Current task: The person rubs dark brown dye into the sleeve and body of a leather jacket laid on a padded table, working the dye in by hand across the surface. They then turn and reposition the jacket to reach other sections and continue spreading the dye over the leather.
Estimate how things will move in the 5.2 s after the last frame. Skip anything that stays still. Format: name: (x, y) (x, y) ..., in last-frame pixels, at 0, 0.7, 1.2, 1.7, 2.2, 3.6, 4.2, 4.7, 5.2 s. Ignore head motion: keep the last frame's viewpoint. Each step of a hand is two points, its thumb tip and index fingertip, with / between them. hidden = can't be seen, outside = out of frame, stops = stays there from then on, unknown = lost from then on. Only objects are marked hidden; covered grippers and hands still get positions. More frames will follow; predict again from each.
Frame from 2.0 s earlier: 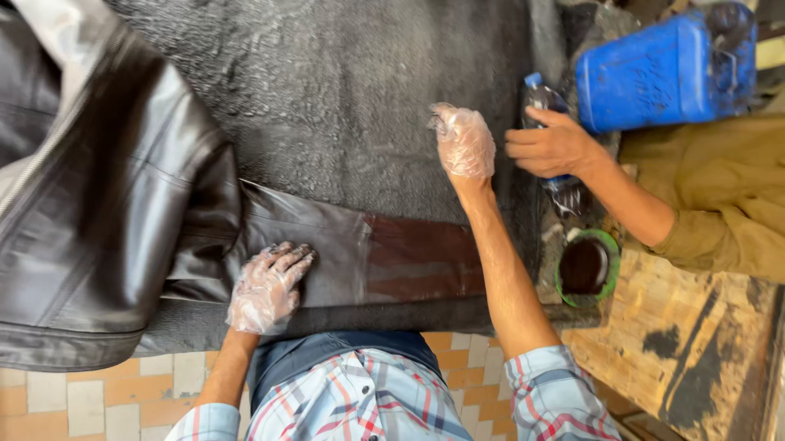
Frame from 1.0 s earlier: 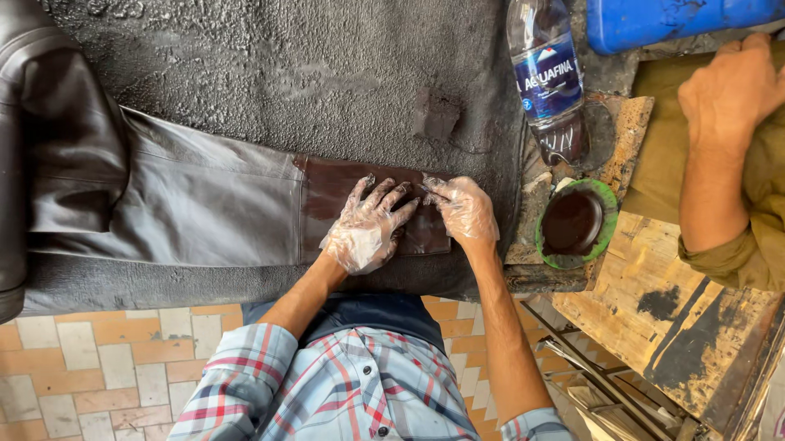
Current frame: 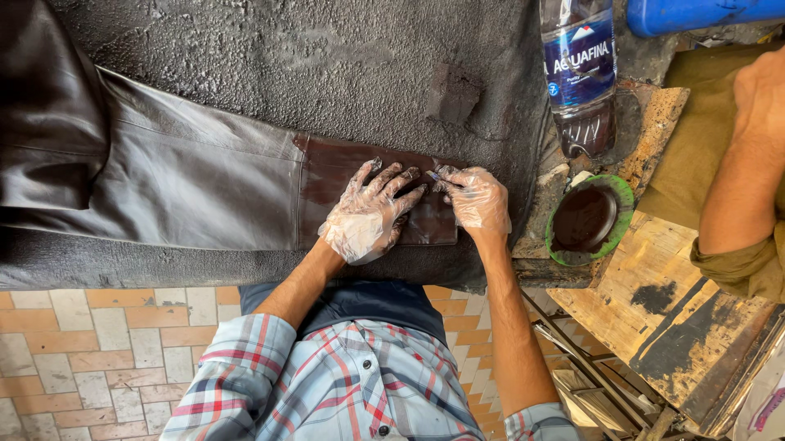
blue utility knife: (442, 180) (438, 181) (439, 180) (434, 179) (430, 181) (426, 184) stops
right hand: (448, 184)/(448, 176) (444, 189)/(450, 177) (445, 188)/(448, 174) (438, 187)/(441, 173) (439, 193)/(443, 179) (438, 195)/(441, 182) (434, 198)/(438, 183) (426, 201)/(433, 185) (426, 199)/(435, 184)

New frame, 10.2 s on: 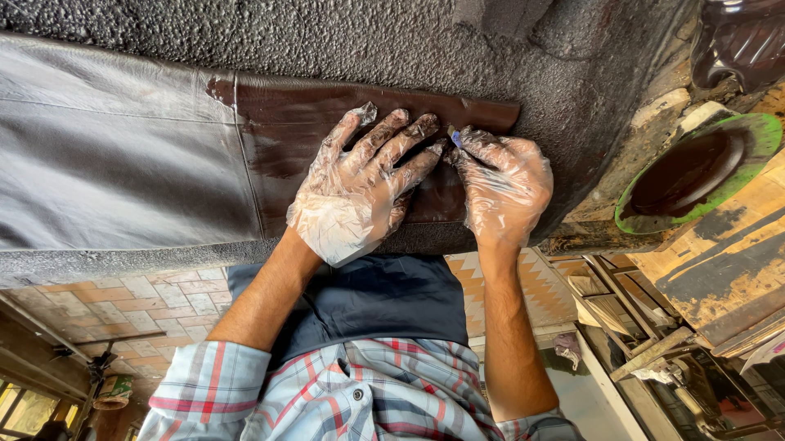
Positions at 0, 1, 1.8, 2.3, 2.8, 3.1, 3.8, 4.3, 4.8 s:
blue utility knife: (459, 140) (463, 129) (465, 127) (467, 126) (468, 128) (468, 127) hidden hidden hidden
left hand: (404, 208)/(436, 152) (405, 200)/(431, 135) (407, 199)/(430, 145) stops
right hand: (463, 160)/(475, 142) (488, 142)/(492, 133) (491, 138)/(494, 126) stops

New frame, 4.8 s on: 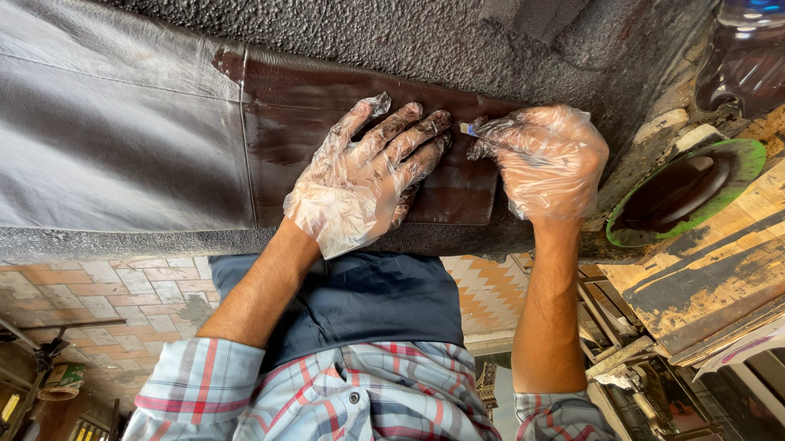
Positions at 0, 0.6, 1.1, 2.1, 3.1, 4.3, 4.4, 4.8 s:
blue utility knife: hidden (505, 130) (473, 150) (468, 128) (491, 141) (478, 145) (479, 145) (489, 149)

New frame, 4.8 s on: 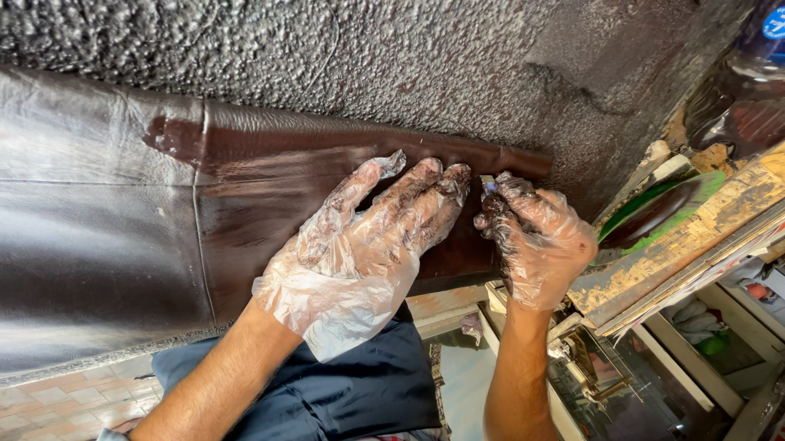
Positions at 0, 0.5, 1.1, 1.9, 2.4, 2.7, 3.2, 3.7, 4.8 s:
blue utility knife: (492, 189) (485, 192) outside (762, 236) stops
left hand: (394, 246)/(454, 193) (370, 227)/(433, 179) (401, 254)/(449, 183) outside outside outside outside outside outside
right hand: (503, 216)/(518, 194) (498, 221)/(514, 197) (607, 168)/(668, 149) (510, 110)/(512, 104) (458, 134)/(481, 116) (491, 123)/(511, 120) (488, 196)/(502, 183) (461, 217)/(544, 182) (499, 205)/(534, 200)

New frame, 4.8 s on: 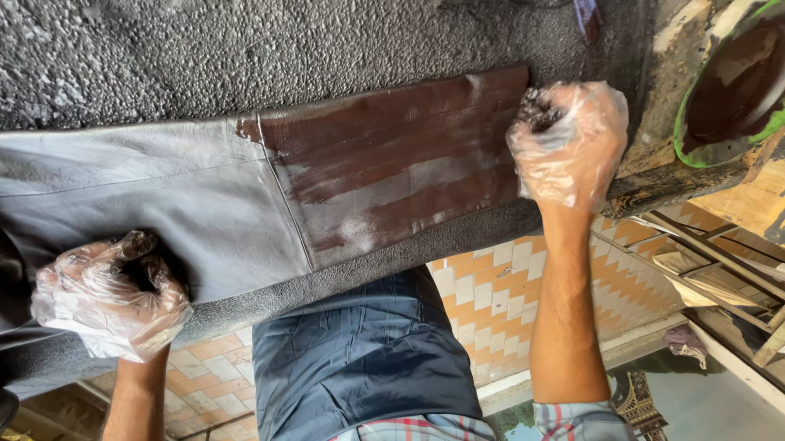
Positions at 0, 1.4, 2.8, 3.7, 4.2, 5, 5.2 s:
left hand: (168, 270)/(152, 257) (176, 265)/(155, 251) (159, 257)/(148, 239) (162, 260)/(150, 243) (163, 259)/(153, 244) (180, 262)/(153, 238) (168, 261)/(144, 248)
right hand: (519, 124)/(542, 103) (464, 125)/(474, 98) (461, 122)/(466, 98) (533, 122)/(544, 103) (455, 121)/(466, 103) (508, 129)/(536, 110) (483, 133)/(494, 106)

